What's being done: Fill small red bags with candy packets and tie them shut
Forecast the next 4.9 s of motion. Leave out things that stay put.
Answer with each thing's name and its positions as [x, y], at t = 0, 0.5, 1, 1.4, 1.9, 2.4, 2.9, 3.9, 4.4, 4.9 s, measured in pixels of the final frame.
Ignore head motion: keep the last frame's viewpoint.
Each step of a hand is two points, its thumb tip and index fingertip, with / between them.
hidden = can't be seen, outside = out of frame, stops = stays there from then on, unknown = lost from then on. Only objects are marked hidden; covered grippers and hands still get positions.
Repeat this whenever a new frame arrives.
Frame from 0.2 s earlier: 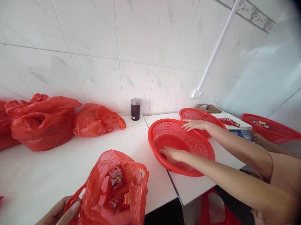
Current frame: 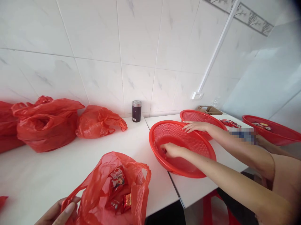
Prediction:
small red plastic bag: hidden outside hidden [49, 215] hidden hidden hidden [97, 191] [109, 173] [111, 169]

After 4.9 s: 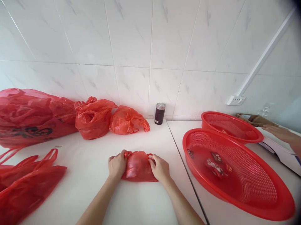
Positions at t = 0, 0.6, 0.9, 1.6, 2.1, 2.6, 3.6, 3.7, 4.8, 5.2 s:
small red plastic bag: [139, 167] [132, 176] [140, 186] outside [36, 188] stops
small red plastic bag: hidden hidden hidden hidden hidden [139, 123] [134, 181] [135, 182] [143, 169] [130, 185]
left hand: [126, 154]/[128, 155] [109, 159]/[110, 168] [139, 171]/[143, 162] [78, 171]/[77, 167] [127, 133]/[127, 125] [128, 130]/[127, 124] [120, 175]/[121, 167] [113, 184]/[115, 168] [121, 161]/[129, 149] [114, 193]/[117, 189]
right hand: [151, 159]/[149, 160] [154, 154]/[163, 162] [162, 152]/[166, 164] [155, 156]/[156, 158] [152, 150]/[152, 146] [154, 130]/[152, 128] [149, 176]/[139, 170] [164, 173]/[152, 161] [162, 178]/[149, 178] [150, 159]/[153, 153]

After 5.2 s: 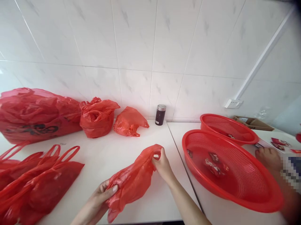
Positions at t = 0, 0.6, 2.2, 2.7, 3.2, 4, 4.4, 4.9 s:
small red plastic bag: [133, 179] [139, 180] hidden hidden [159, 192] [148, 179] stops
large handful of candy packets: [214, 164] [214, 164] [209, 165] [204, 167] [192, 145] [154, 171] stops
small red candy packet: hidden hidden hidden hidden [223, 179] [208, 170] [203, 158] [195, 149]
left hand: [119, 186]/[121, 183] [114, 175]/[114, 171] unknown
right hand: [151, 156]/[154, 151] [161, 170]/[153, 164] [210, 152]/[208, 149] [207, 182]/[199, 167] [192, 150]/[187, 139] [213, 183]/[210, 176] [210, 168]/[204, 164] [196, 154]/[197, 153]

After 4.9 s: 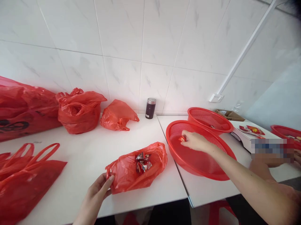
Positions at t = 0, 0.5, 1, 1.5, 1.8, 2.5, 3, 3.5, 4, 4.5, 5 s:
small red plastic bag: [137, 168] [132, 168] [126, 154] [118, 184] [122, 171] [140, 153] [128, 162] [124, 163] [127, 170] [125, 175] [130, 165]
large handful of candy packets: [143, 162] [135, 160] [121, 155] [114, 170] [139, 165] hidden hidden hidden hidden hidden hidden
left hand: [116, 175]/[117, 174] [98, 164]/[101, 163] [108, 139]/[107, 118] [101, 174]/[99, 152] [85, 171]/[88, 171] [129, 112]/[133, 102] [135, 123]/[132, 138] [131, 147]/[133, 148] [127, 145]/[132, 139] [120, 154]/[126, 145] [105, 162]/[109, 162]
right hand: [182, 144]/[184, 142] [152, 146]/[149, 143] [159, 133]/[155, 127] [122, 178]/[118, 181] [143, 159]/[138, 162] [158, 104]/[152, 100] [137, 127]/[135, 124] [135, 129]/[129, 127] [135, 141]/[132, 143] [128, 147]/[131, 155] [148, 145]/[149, 152]

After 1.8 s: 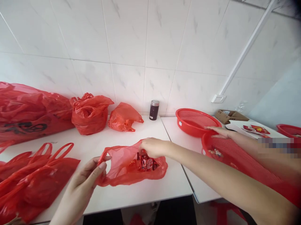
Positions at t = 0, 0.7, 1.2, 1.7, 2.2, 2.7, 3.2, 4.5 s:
small red plastic bag: [133, 166] [150, 148] [139, 156] [135, 157] [138, 165] [136, 169] [138, 162] [139, 166]
left hand: [103, 163]/[105, 164] [141, 112]/[143, 103] [144, 122]/[142, 135] [141, 144]/[142, 145] [136, 143]/[140, 138] [130, 150]/[135, 143] [116, 158]/[119, 159] [125, 157]/[129, 155]
right hand: [150, 156]/[146, 159] [164, 105]/[158, 101] [145, 126]/[143, 123] [144, 128]/[138, 126] [143, 139]/[141, 141] [138, 144]/[140, 151] [155, 144]/[155, 151] [147, 151]/[148, 155]

